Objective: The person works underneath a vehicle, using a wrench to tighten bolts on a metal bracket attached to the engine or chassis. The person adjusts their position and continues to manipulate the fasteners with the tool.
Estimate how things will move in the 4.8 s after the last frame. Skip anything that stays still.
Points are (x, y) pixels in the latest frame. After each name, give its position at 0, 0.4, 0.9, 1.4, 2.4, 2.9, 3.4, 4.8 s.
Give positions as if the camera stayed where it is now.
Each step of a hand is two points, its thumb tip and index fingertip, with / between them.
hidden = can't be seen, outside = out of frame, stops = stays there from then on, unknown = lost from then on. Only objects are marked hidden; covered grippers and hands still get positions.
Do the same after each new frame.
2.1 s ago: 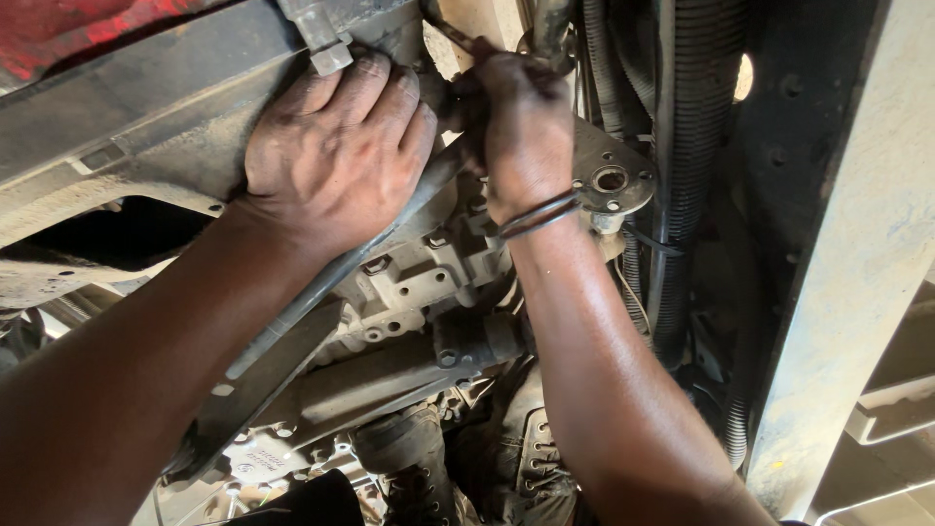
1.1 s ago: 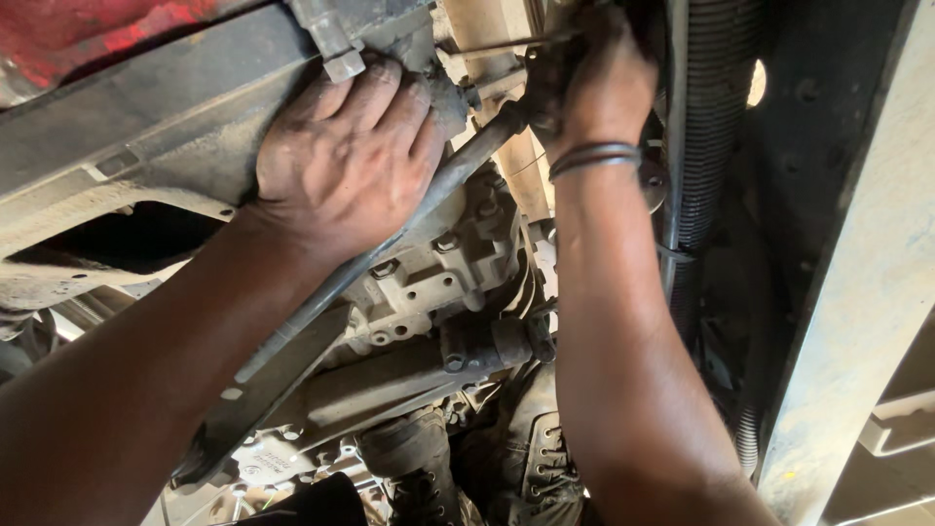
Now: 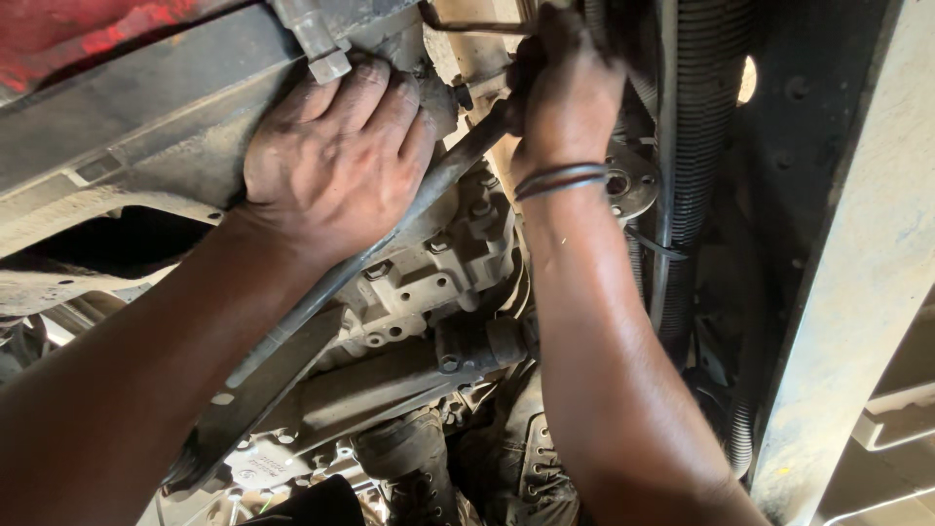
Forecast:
metal offset ring wrench: (500, 28) (455, 43) (510, 36) (473, 51) (501, 14) (507, 8) (476, 20) (429, 34)
left hand: (406, 145)/(402, 118) (419, 147)/(406, 117) (421, 137)/(402, 106) (416, 151)/(402, 119) (420, 140)/(400, 111) (397, 140)/(394, 96) (409, 143)/(406, 93) (415, 153)/(397, 122)
right hand: (569, 14)/(543, 39) (487, 58)/(472, 76) (590, 20)/(559, 45) (510, 48)/(488, 59) (581, 0)/(564, 20) outside outside/(578, 21) (446, 41)/(437, 67)

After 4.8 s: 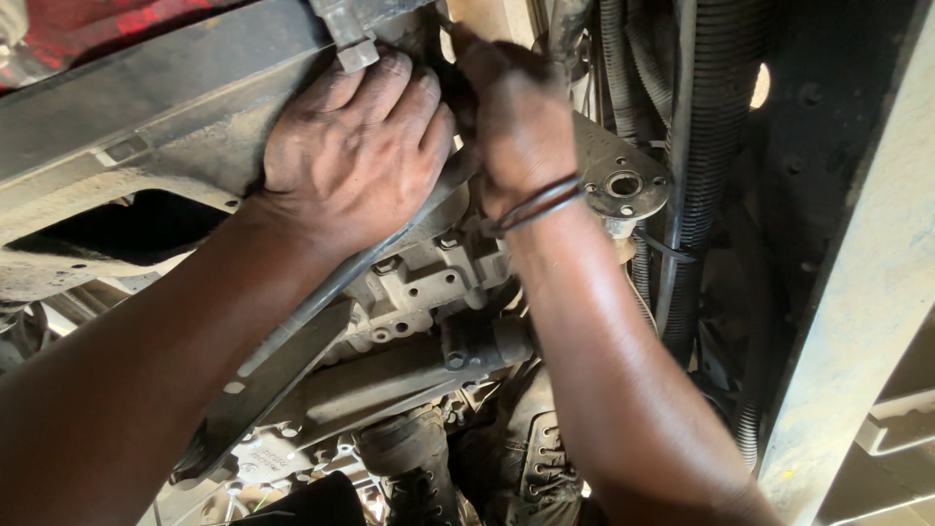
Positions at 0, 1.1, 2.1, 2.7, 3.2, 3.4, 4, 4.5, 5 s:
metal offset ring wrench: (453, 29) (505, 12) (532, 25) (458, 34) (466, 37) (462, 32) (475, 32) (512, 37) (463, 34)
left hand: (433, 147)/(417, 116) (355, 109)/(383, 64) (411, 140)/(413, 100) (436, 141)/(422, 112) (443, 129)/(427, 104) (426, 138)/(403, 118) (461, 109)/(458, 101) (539, 43)/(524, 23) (566, 21)/outside
right hand: (469, 37)/(459, 62) outside/(585, 1) outside/(581, 31) (478, 55)/(463, 73) (475, 55)/(496, 69) (471, 47)/(498, 58) (517, 40)/(513, 43) (525, 43)/(532, 39) (525, 50)/(537, 46)

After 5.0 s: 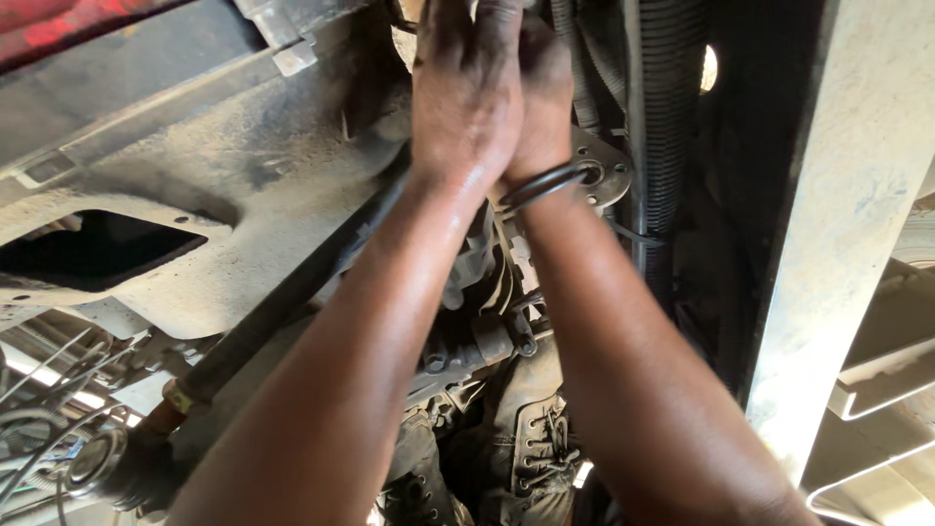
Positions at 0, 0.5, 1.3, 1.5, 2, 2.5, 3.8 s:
metal offset ring wrench: (408, 26) (402, 22) (411, 29) (427, 20) (453, 13) (447, 9) (416, 18)
left hand: (508, 6)/outside (555, 37)/(525, 49) (578, 49)/(534, 77) (600, 23)/(571, 31) (610, 37)/(565, 51) (583, 49)/(537, 61) (518, 3)/outside
right hand: (472, 39)/(485, 35) (572, 83)/(553, 60) (419, 199)/(443, 176) (413, 204)/(439, 173) (418, 199)/(445, 178) (439, 192)/(446, 164) (403, 204)/(436, 178)

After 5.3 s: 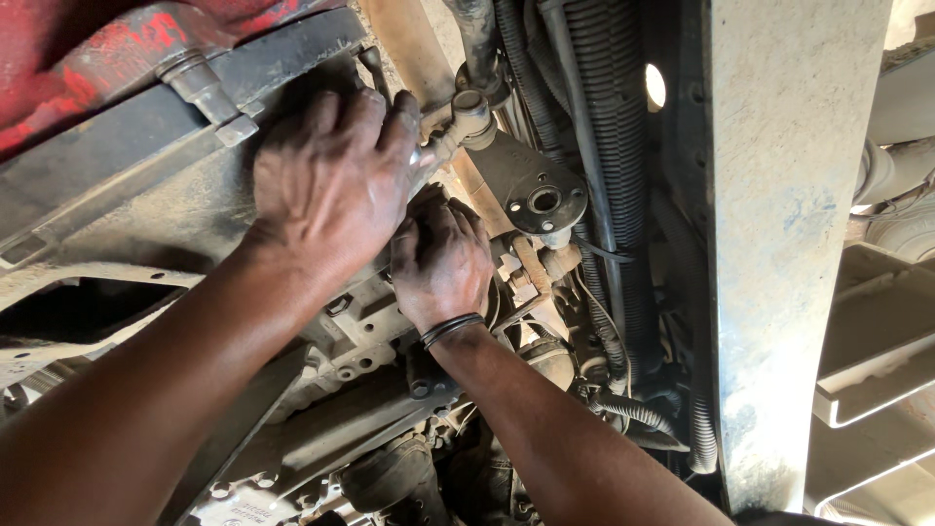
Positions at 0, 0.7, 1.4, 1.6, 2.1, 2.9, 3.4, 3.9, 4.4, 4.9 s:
metal offset ring wrench: (378, 76) hidden hidden hidden (376, 55) (379, 63) (374, 64) (382, 78) (374, 55) hidden
left hand: (419, 156)/(400, 92) (359, 75)/(358, 74) (379, 33)/(357, 30) (373, 69)/(344, 100) (378, 106)/(353, 95) (398, 120)/(368, 107) (449, 94)/(439, 114) (508, 129)/(458, 148) (468, 143)/(430, 141) (458, 123)/(422, 116)

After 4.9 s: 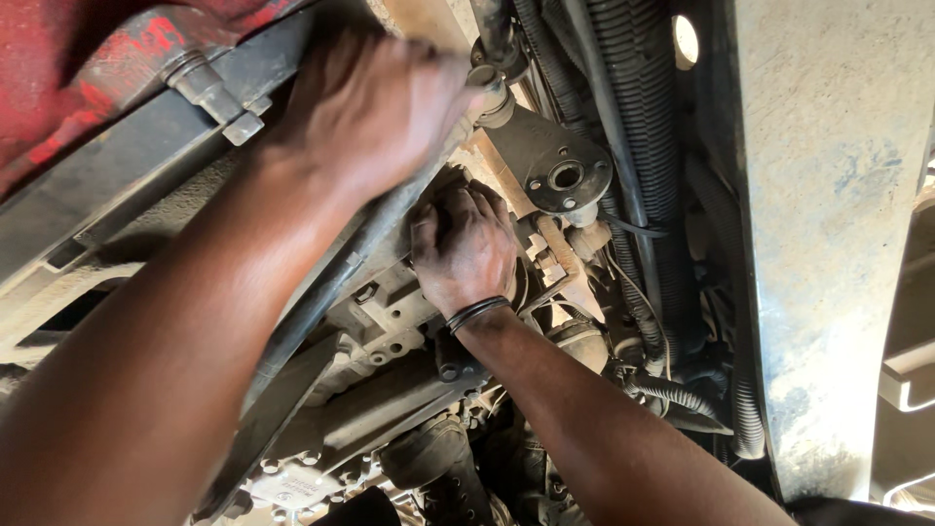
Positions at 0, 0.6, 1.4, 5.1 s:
left hand: (470, 102)/(434, 98) (436, 76)/(424, 83) (470, 60)/(450, 52) unknown
right hand: (431, 212)/(443, 198) (432, 212)/(444, 198) (434, 210)/(440, 201) (371, 284)/(369, 164)

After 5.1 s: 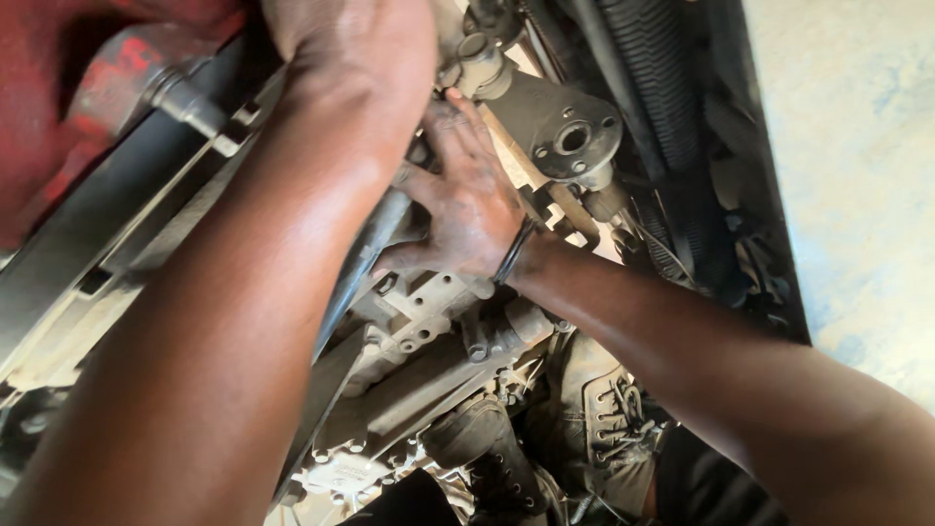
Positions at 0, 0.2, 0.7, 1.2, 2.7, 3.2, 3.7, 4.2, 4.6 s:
metal offset ring wrench: hidden hidden hidden hidden (375, 32) (359, 60) (369, 68) (356, 84) (377, 29)
right hand: (385, 276)/(365, 157) (391, 272)/(371, 157) (391, 278)/(376, 162) (392, 262)/(379, 152) outside/(401, 3) (374, 82)/(357, 45) (380, 78)/(360, 55) (372, 100)/(350, 76) (423, 10)/(389, 1)

